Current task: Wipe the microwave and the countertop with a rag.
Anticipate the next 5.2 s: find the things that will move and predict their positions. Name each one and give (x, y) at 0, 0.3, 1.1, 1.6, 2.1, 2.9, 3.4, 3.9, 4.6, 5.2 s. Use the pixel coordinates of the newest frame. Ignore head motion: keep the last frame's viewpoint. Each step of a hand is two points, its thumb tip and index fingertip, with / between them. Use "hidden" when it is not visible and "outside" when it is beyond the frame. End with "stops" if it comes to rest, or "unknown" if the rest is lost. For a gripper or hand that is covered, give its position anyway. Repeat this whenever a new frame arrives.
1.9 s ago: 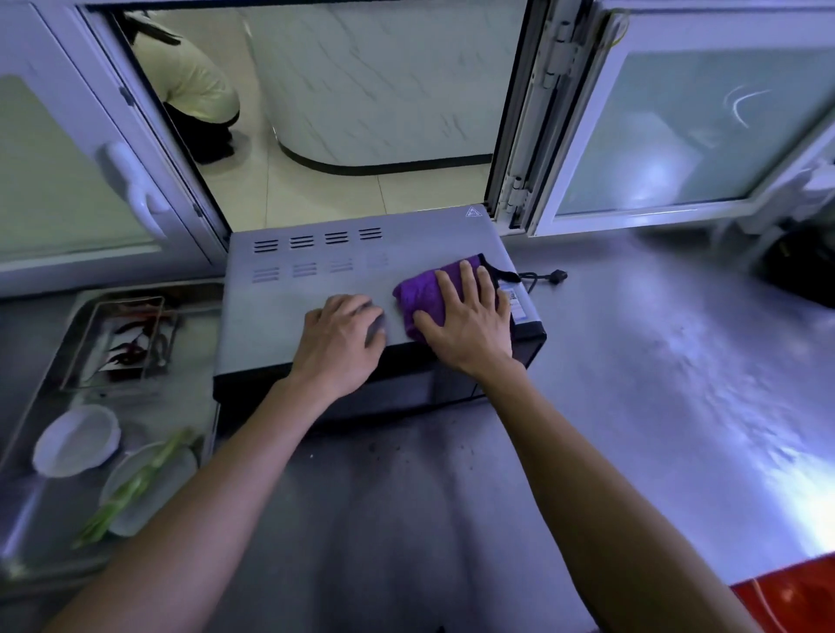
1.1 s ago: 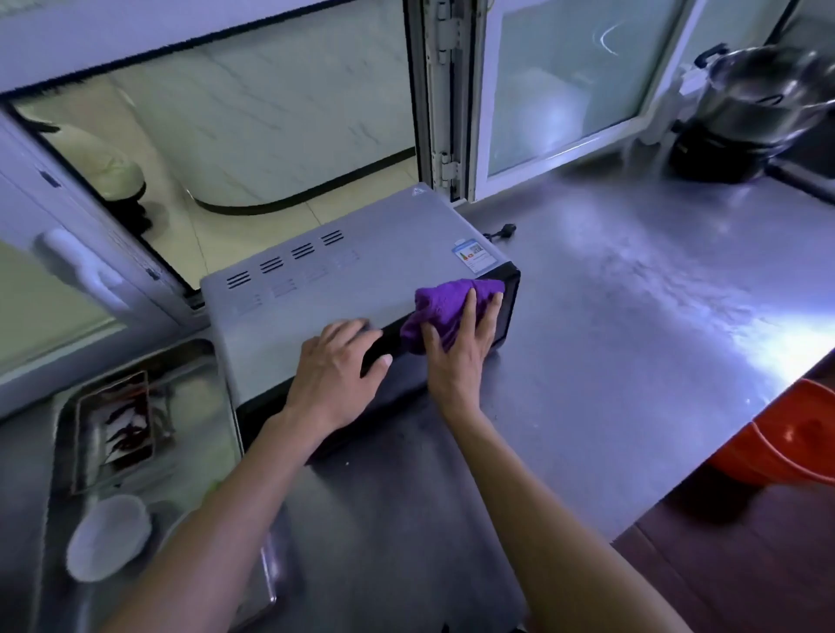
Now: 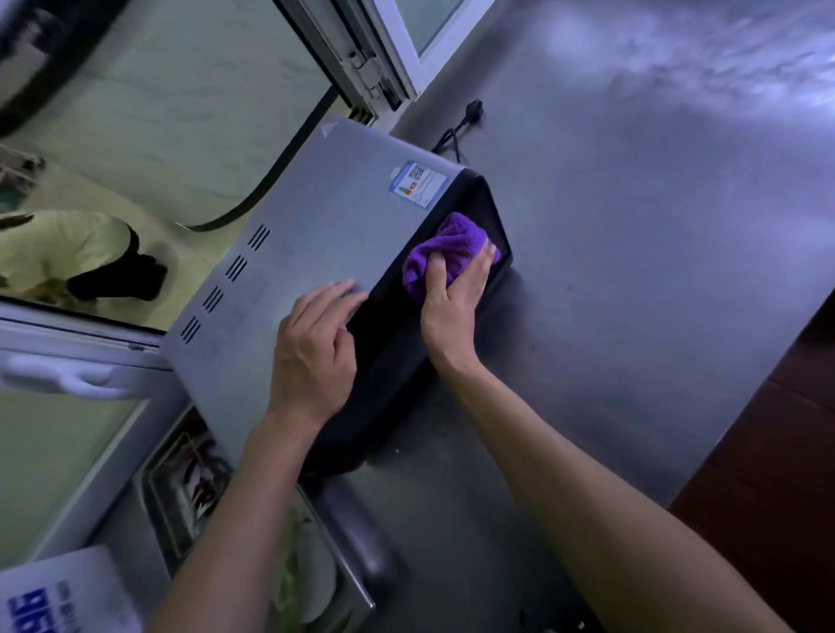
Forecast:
purple rag: (447, 253) (387, 332) (321, 453) (410, 350) (496, 234) (416, 351) (343, 454) (388, 492) (401, 474) (398, 468)
left hand: (333, 326)/(356, 289) (267, 413)/(293, 377) (275, 479)/(283, 431) (378, 346)/(388, 312) (430, 251)/(443, 221) (352, 366)/(363, 335) (280, 486)/(293, 454) (330, 538)/(335, 508) (398, 544)/(388, 508) (412, 520)/(393, 484)
right hand: (435, 256)/(486, 243) (360, 348)/(420, 328) (289, 467)/(348, 436) (382, 359)/(431, 345) (491, 233)/(521, 237) (399, 360)/(441, 347) (325, 470)/(359, 438) (385, 496)/(392, 463) (403, 492)/(401, 450) (425, 487)/(404, 456)

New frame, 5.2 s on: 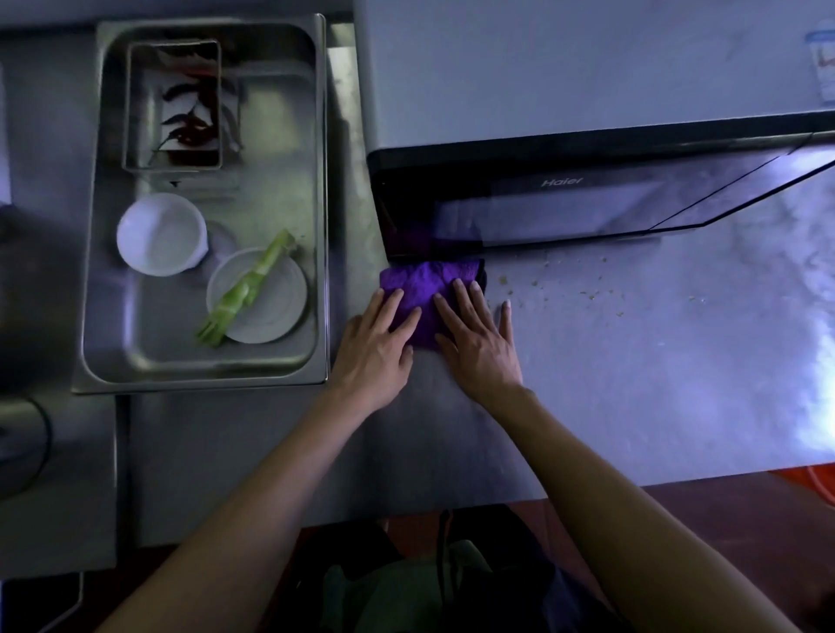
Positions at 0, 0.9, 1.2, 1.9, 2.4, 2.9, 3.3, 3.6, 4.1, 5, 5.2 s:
purple rag: (431, 298) (431, 295) (431, 292) (506, 286) (612, 274) (679, 271) (681, 333) (620, 363) (461, 329) (583, 333) (653, 350)
left hand: (408, 346)/(413, 305) (399, 342)/(415, 297) (407, 329)/(416, 284) (480, 316)/(496, 280) (580, 303)/(597, 269) (643, 300)/(663, 267) (649, 362)/(668, 328) (589, 388)/(609, 356) (437, 366)/(444, 329) (567, 365)/(572, 334) (628, 385)/(639, 351)
right hand: (441, 333)/(442, 293) (448, 328)/(439, 283) (442, 325)/(439, 280) (521, 320)/(519, 273) (626, 306)/(623, 261) (682, 308)/(682, 267) (676, 374)/(680, 334) (620, 403)/(620, 362) (472, 359)/(463, 317) (594, 366)/(587, 321) (660, 382)/(655, 338)

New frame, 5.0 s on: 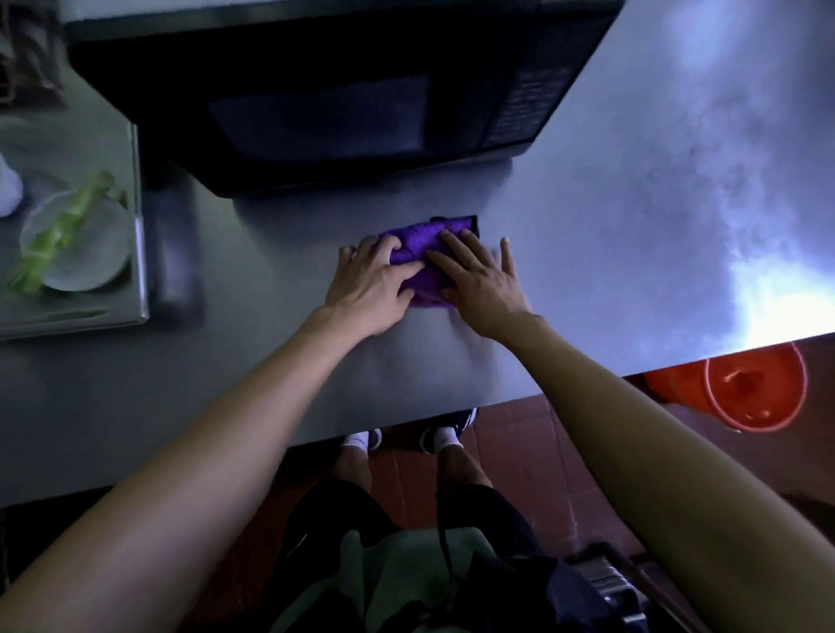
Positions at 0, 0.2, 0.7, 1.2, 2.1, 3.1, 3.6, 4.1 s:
purple rag: (428, 257) (493, 268) (521, 348) (548, 433) outside outside outside outside
left hand: (413, 290)/(419, 259) (476, 305)/(486, 272) (508, 395)/(512, 362) (533, 488)/(549, 460) outside outside outside outside
right hand: (442, 289)/(432, 245) (509, 301)/(501, 258) (550, 387)/(535, 353) (585, 489)/(577, 468) outside outside outside outside

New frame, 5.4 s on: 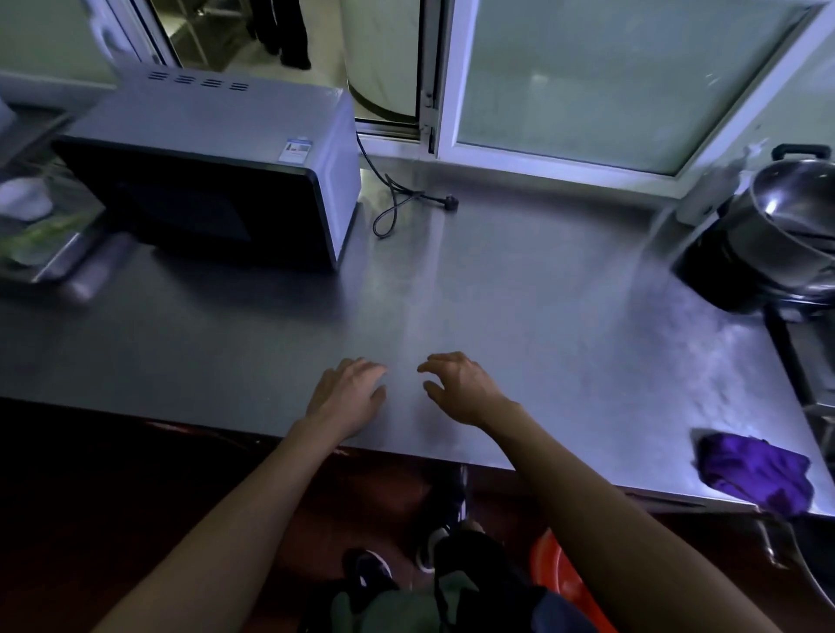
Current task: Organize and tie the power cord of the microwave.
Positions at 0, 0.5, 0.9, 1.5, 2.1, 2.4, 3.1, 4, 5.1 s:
black power cord with plug: (397, 196) (397, 196) (397, 196) (397, 196) (402, 221) (403, 224) (423, 231) (416, 232) (409, 251)
left hand: (382, 386)/(384, 369) (388, 322)/(390, 310) (397, 275)/(399, 263) (402, 209)/(400, 197) (404, 200)/(398, 176) (406, 207)/(390, 175) (421, 219)/(424, 205) (407, 214)/(410, 212) (397, 225)/(407, 209)
right hand: (428, 380)/(422, 365) (437, 318)/(432, 310) (443, 282)/(437, 273) (440, 224)/(436, 214) (440, 202)/(437, 200) (440, 208)/(438, 212) (461, 230)/(457, 233) (446, 192)/(444, 189) (455, 252)/(453, 243)

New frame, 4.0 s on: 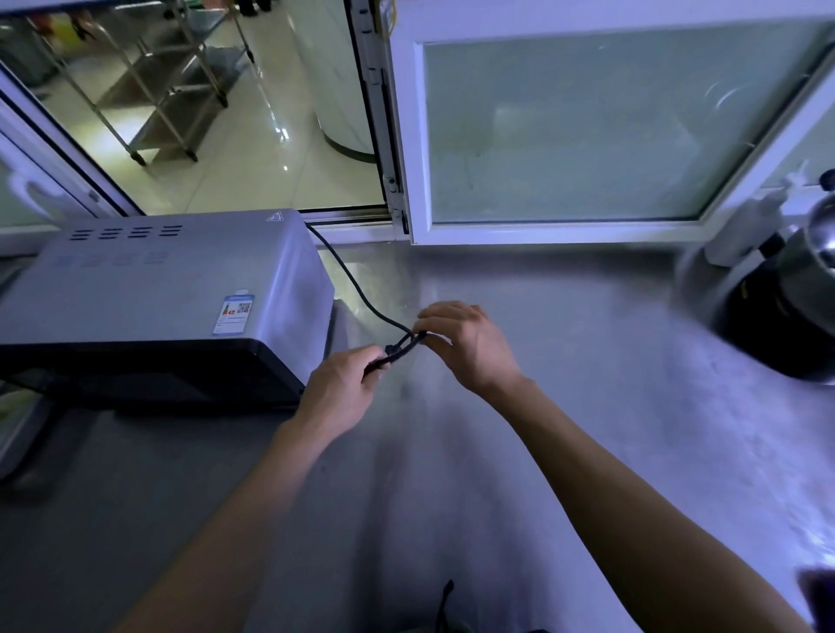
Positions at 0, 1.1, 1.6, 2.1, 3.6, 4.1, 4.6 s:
black power cord with plug: (402, 343) (397, 374) (386, 363) (383, 371) (452, 330) (445, 315) (413, 316)
left hand: (379, 368)/(380, 372) (366, 398)/(373, 383) (336, 406)/(350, 384) (339, 413)/(350, 388) (426, 363)/(423, 330) (410, 330)/(414, 338) (382, 323)/(386, 337)
right hand: (422, 336)/(419, 331) (447, 402)/(443, 389) (432, 355)/(426, 354) (434, 364)/(429, 356) (456, 339)/(448, 322) (473, 331)/(463, 281) (439, 315)/(448, 282)

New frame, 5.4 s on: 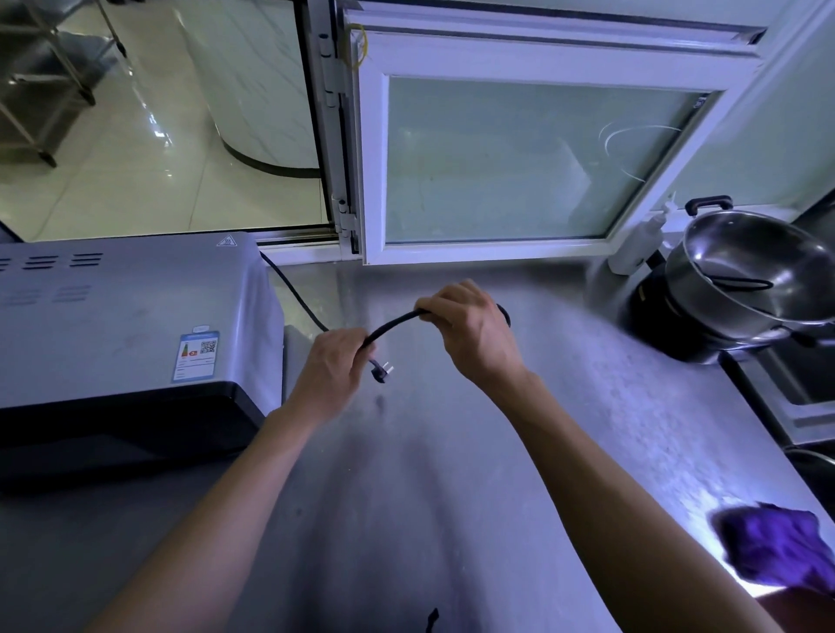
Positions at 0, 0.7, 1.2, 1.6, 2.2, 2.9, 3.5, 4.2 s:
black power cord with plug: (398, 324) (378, 286) (360, 300) (360, 294) (360, 293) (364, 294) (365, 288) (371, 271)
left hand: (370, 340)/(365, 358) (348, 290)/(356, 312) (351, 276)/(364, 268) (357, 283)/(353, 302) (364, 294)/(363, 310) (327, 317)/(331, 282) (352, 312)/(347, 284) (351, 282)/(356, 295)
right hand: (431, 310)/(424, 307) (405, 306)/(411, 317) (372, 303)/(378, 317) (349, 315)/(367, 308) (348, 304)/(367, 308) (348, 298)/(367, 300) (349, 291)/(360, 294) (367, 280)/(362, 272)

